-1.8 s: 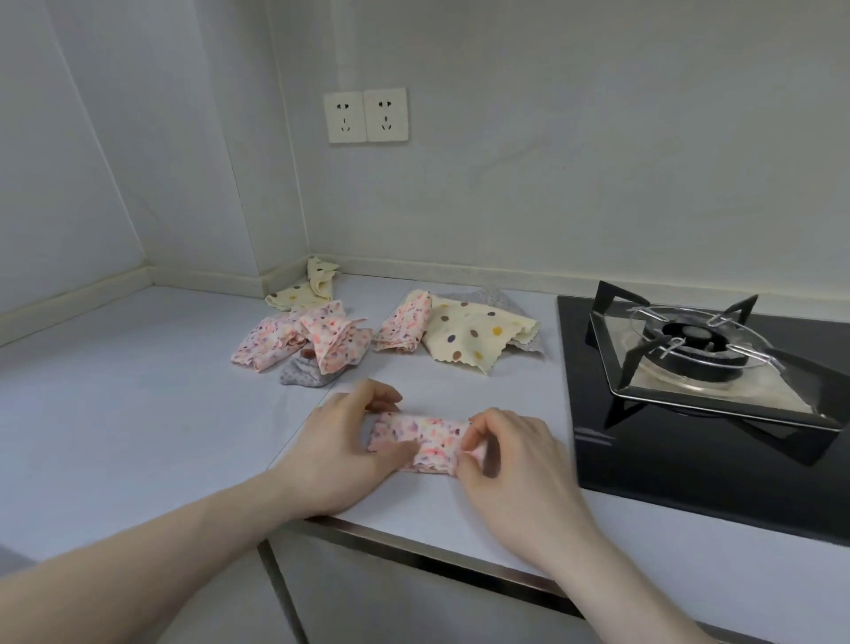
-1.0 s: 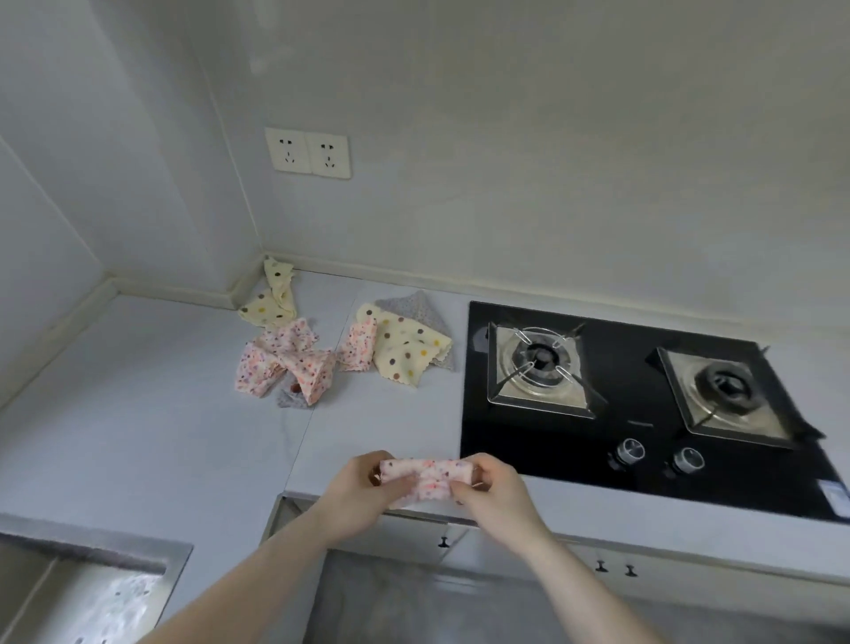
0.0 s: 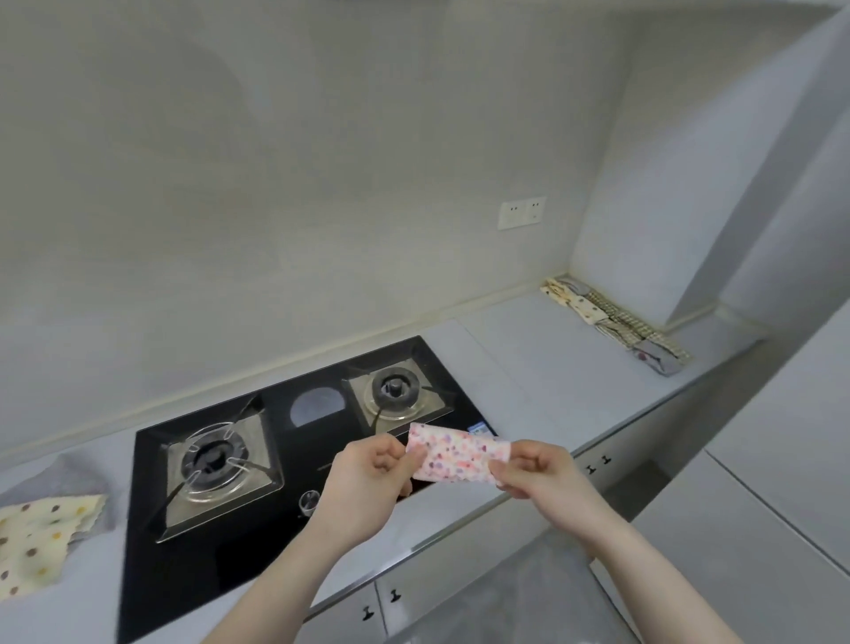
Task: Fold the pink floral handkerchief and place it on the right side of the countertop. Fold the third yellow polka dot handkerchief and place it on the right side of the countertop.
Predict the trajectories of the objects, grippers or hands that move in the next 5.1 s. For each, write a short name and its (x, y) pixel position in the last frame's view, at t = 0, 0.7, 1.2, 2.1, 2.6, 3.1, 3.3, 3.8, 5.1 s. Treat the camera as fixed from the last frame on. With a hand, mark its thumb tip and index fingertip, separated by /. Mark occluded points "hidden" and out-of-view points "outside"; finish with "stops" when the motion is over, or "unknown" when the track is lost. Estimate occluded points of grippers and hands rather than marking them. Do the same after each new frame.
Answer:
pink floral handkerchief: (458, 455) (546, 345) (565, 319) (563, 302) (551, 285) (557, 288) (557, 288) hidden hidden
left hand: (421, 447)/(412, 474) (506, 351)/(507, 352) (505, 325)/(506, 324) (522, 312)/(521, 312) (515, 318)/(512, 318) (499, 350)/(494, 347) (467, 376)/(457, 369) (334, 525)/(319, 518) outside/(12, 610)
right hand: (487, 467)/(495, 475) (559, 380)/(561, 384) (571, 348)/(571, 352) (567, 327)/(565, 326) (552, 307)/(550, 310) (525, 364)/(524, 356) (482, 367)/(471, 356) (351, 467)/(329, 454) (31, 566)/(21, 548)

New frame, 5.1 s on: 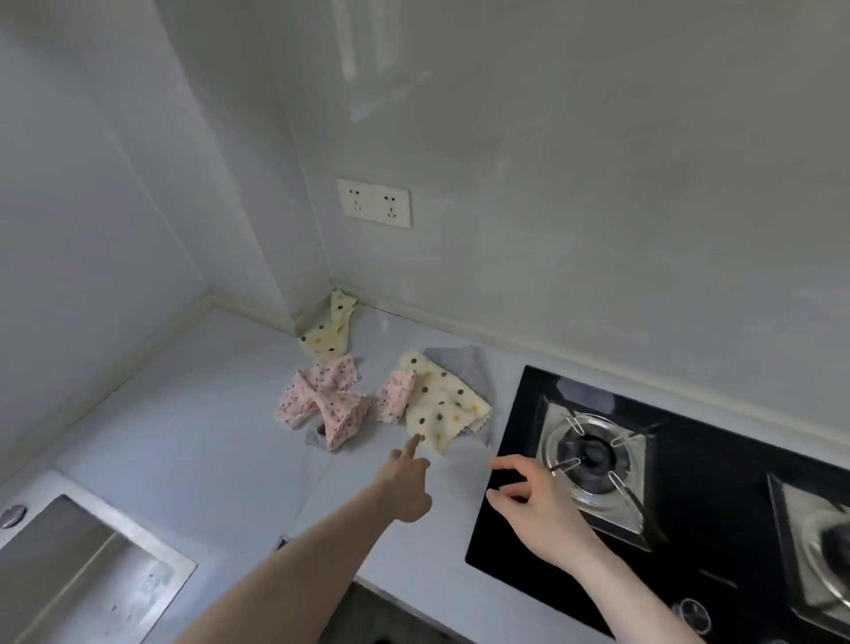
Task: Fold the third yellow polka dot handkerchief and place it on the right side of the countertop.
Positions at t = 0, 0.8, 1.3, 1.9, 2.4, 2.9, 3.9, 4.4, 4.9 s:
yellow polka dot handkerchief: (442, 402) (442, 447) (387, 528) (398, 442) (403, 485) (407, 493) (412, 489) (434, 491) (426, 487)
left hand: (420, 490)/(426, 460) (419, 397)/(419, 386) (324, 487)/(358, 484) (291, 408)/(295, 427) (328, 509)/(344, 506) (338, 545)/(343, 543) (287, 513)/(271, 528) (350, 489)/(354, 483) (345, 501)/(349, 501)
right hand: (491, 489)/(487, 462) (464, 497)/(477, 457) (424, 548)/(440, 568) (459, 435)/(463, 437) (432, 530)/(438, 537) (419, 561)/(430, 559) (460, 569)/(465, 573) (478, 526)/(484, 521) (460, 551)/(449, 553)

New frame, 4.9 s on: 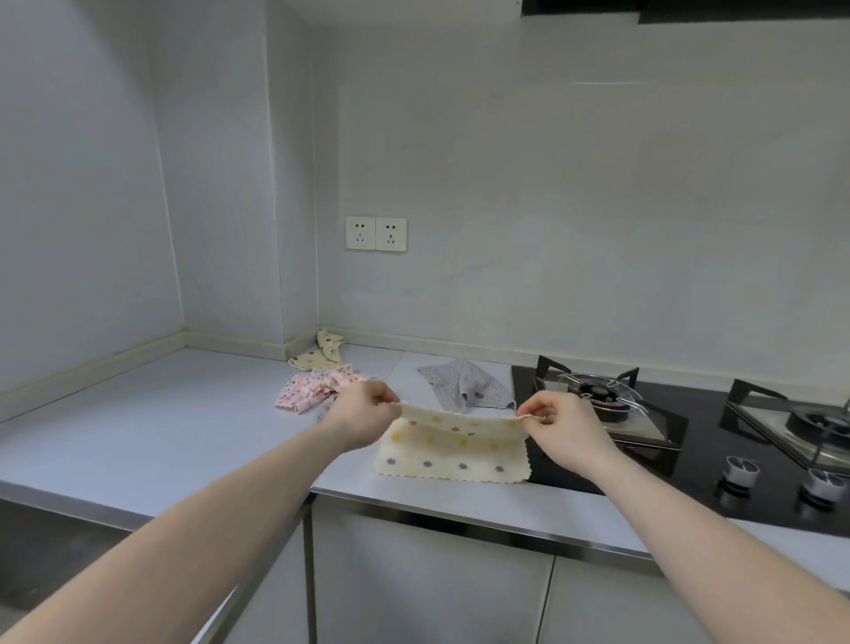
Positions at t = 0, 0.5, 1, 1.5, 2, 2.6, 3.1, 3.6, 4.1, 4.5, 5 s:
yellow polka dot handkerchief: (454, 445) (452, 449) (449, 447) (458, 474) (446, 488) (443, 491) (462, 473) (456, 478) (429, 487) (419, 481) (430, 483)
left hand: (394, 406)/(398, 409) (392, 467)/(401, 463) (403, 468)/(408, 457) (408, 471)/(398, 482) (398, 467)/(383, 488) (388, 472)/(395, 461) (392, 469)/(391, 446) (394, 469)/(395, 462) (382, 462)/(390, 463) (402, 469)/(396, 443) (408, 476)/(390, 468)
right hand: (527, 419)/(518, 420) (528, 470)/(514, 475) (515, 475)/(507, 474) (515, 475)/(516, 480) (515, 481)/(510, 446) (491, 461)/(498, 449) (507, 427)/(517, 417) (471, 428)/(470, 408) (422, 438)/(424, 427) (437, 479)/(431, 460) (449, 457)/(460, 431)

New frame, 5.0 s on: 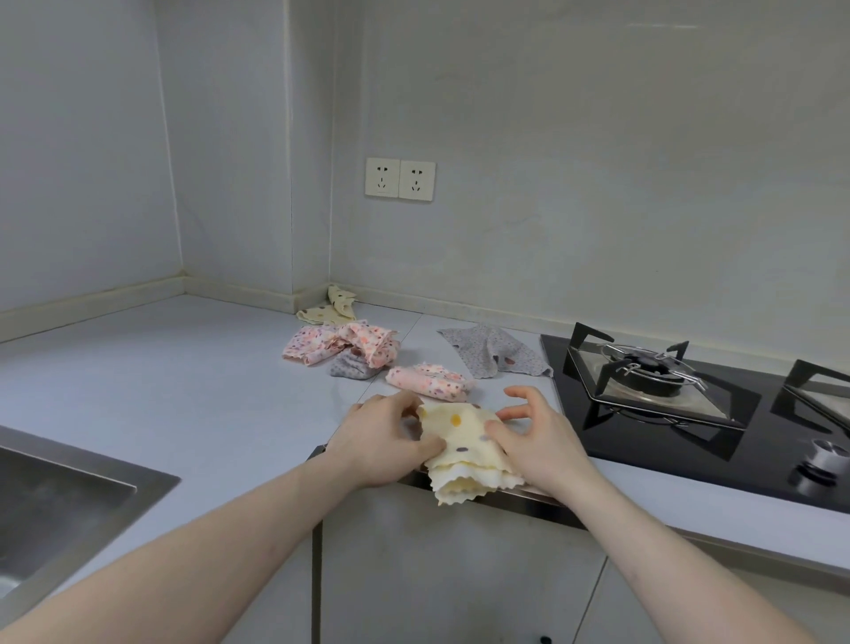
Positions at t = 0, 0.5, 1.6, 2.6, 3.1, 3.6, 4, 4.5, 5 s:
yellow polka dot handkerchief: (465, 449) (467, 446) (477, 443) (525, 312) outside outside outside outside outside
left hand: (441, 438)/(418, 428) (432, 434)/(433, 385) (455, 447)/(436, 444) (456, 442)/(447, 427) (606, 310)/(583, 306) outside outside outside outside
right hand: (489, 420)/(500, 392) (509, 445)/(494, 398) (499, 424)/(495, 440) (488, 448)/(488, 433) (691, 330)/(677, 316) outside outside outside outside

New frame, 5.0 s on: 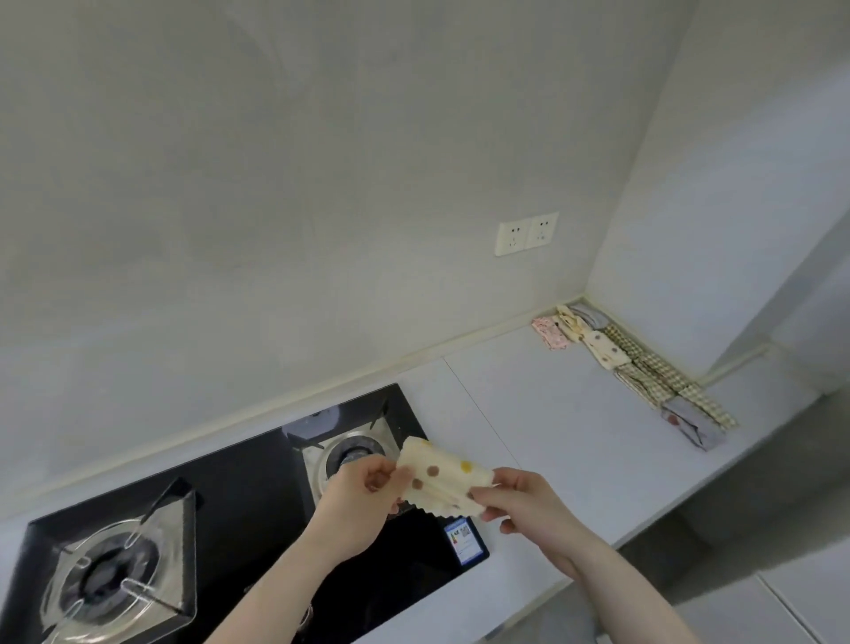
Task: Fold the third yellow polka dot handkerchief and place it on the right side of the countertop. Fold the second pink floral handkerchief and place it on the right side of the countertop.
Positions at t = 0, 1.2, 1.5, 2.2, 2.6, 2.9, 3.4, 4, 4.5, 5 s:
yellow polka dot handkerchief: (442, 479) (595, 351) (596, 335) (618, 344) hidden hidden hidden hidden hidden hidden
left hand: (408, 466)/(408, 484) (495, 382)/(496, 378) (491, 389)/(492, 384) (421, 517)/(419, 511) outside outside outside outside outside outside
right hand: (473, 492)/(467, 490) (592, 387)/(596, 390) (598, 367)/(591, 369) (458, 433)/(451, 426) outside outside outside outside outside outside

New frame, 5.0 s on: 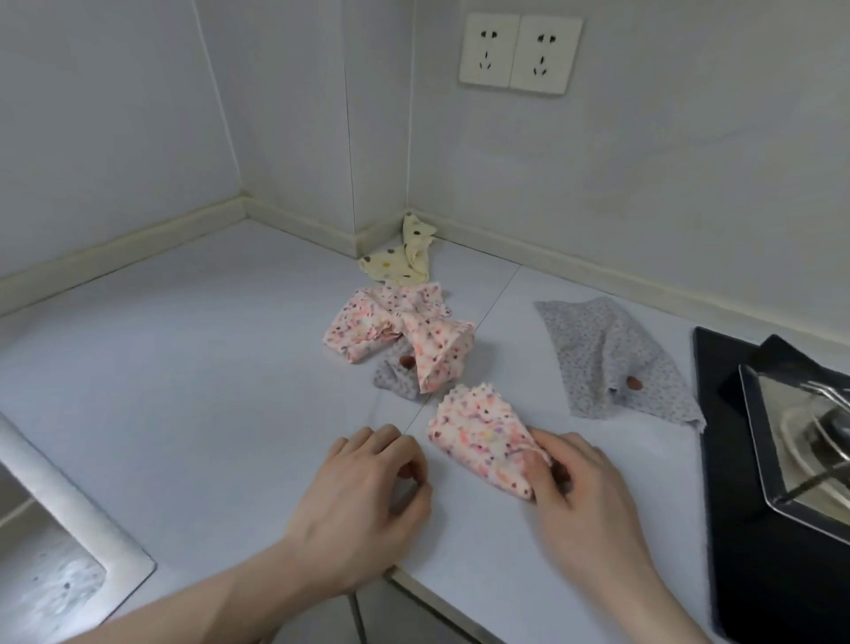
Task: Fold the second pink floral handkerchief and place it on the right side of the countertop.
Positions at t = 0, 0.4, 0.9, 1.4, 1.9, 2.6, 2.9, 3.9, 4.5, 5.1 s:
pink floral handkerchief: (485, 440) (479, 436) (493, 477) (504, 479) (522, 506) (598, 593) (619, 523) outside (657, 510) (572, 624)
left hand: (425, 491)/(420, 483) (430, 486)/(437, 416) (429, 492)/(429, 492) (429, 482)/(426, 487) (431, 481)/(436, 484) (395, 462)/(399, 496) (404, 470)/(404, 525) outside (481, 391)/(474, 408) (438, 634)/(443, 628)
right hand: (528, 460)/(515, 435) (528, 457)/(520, 463) (561, 513)/(550, 514) (583, 494)/(571, 492) (589, 513)/(580, 516) (637, 547)/(643, 552) (818, 542)/(782, 550) outside outside outside

